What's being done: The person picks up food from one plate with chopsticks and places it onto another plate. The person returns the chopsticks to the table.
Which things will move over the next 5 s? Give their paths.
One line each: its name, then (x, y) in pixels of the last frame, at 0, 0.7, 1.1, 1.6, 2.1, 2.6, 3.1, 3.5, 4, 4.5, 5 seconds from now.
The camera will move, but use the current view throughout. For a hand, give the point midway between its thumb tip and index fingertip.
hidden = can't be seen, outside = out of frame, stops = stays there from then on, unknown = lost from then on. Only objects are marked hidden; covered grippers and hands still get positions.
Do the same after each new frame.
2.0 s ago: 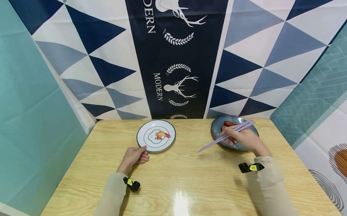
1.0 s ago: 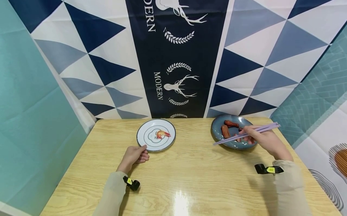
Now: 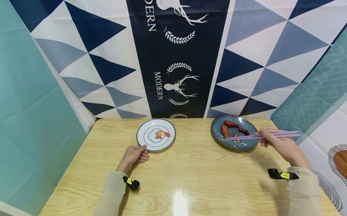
pair of purple chopsticks: (262, 136) (274, 138) (286, 140) (289, 138) (282, 139) (277, 139) (273, 139) (273, 138) (275, 137) (277, 137) (272, 137)
dark red curled octopus tentacle: (245, 131) (245, 131) (245, 131) (245, 131) (245, 131) (245, 131) (245, 131) (243, 131) (244, 132) (244, 133) (239, 136)
right hand: (263, 134) (274, 136) (286, 136) (288, 132) (284, 134) (277, 136) (275, 139) (274, 136) (276, 133) (278, 133) (275, 133)

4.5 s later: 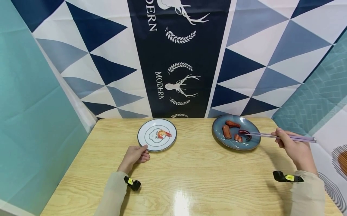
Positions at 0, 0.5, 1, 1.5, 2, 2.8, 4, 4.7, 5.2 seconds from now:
pair of purple chopsticks: (279, 137) (274, 137) (271, 137) (269, 137) (266, 136) (259, 136) (248, 136) (236, 135) (229, 133)
dark red curled octopus tentacle: (246, 133) (240, 136) (236, 140) (233, 140) (230, 140) (224, 139) (214, 141) (206, 141) (201, 141)
right hand: (280, 133) (277, 133) (274, 134) (271, 134) (268, 134) (261, 133) (250, 133) (239, 131) (232, 129)

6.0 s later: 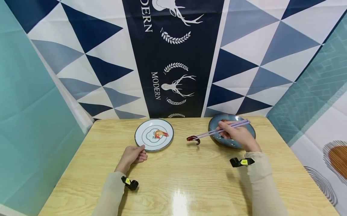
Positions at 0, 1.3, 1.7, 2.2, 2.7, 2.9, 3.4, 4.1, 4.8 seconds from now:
pair of purple chopsticks: (221, 130) (200, 129) (196, 130) (189, 131) (185, 131) (185, 131) (182, 132) (180, 133) (179, 132)
dark red curled octopus tentacle: (194, 139) (178, 141) (173, 141) (168, 140) (163, 140) (164, 140) (162, 141) (160, 140) (160, 137)
right hand: (224, 127) (203, 128) (199, 128) (192, 128) (188, 130) (187, 130) (185, 130) (182, 131) (180, 131)

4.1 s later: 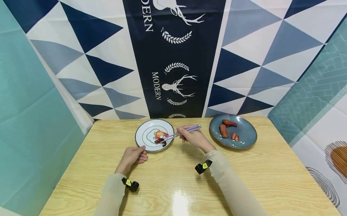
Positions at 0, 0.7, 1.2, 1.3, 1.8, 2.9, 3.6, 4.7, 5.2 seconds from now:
pair of purple chopsticks: (181, 133) (179, 132) (180, 132) (181, 132) (188, 132) (211, 134) (232, 132) (253, 132) (264, 133)
right hand: (182, 132) (181, 131) (182, 130) (182, 130) (190, 129) (213, 131) (234, 130) (256, 130) (266, 131)

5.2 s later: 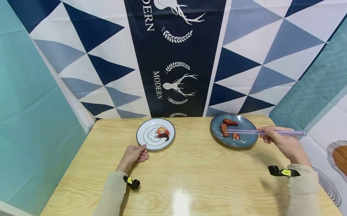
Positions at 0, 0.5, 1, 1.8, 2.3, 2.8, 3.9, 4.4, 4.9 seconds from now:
pair of purple chopsticks: (265, 132) (276, 130) (280, 128) (279, 124) (274, 122) (270, 120) (262, 120) (258, 121) (256, 121)
right hand: (267, 130) (277, 129) (281, 126) (279, 121) (276, 120) (270, 117) (264, 118) (260, 119) (257, 119)

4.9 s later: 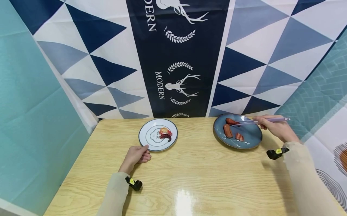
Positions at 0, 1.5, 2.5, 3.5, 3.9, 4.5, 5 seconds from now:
pair of purple chopsticks: (260, 122) (265, 123) (266, 128) (264, 131) (262, 131) (254, 131) (250, 130)
brown chicken drumstick: (232, 122) (232, 125) (229, 131) (225, 132) (222, 133) (217, 135) (212, 136)
right hand: (262, 120) (267, 121) (267, 126) (265, 128) (263, 129) (255, 128) (249, 127)

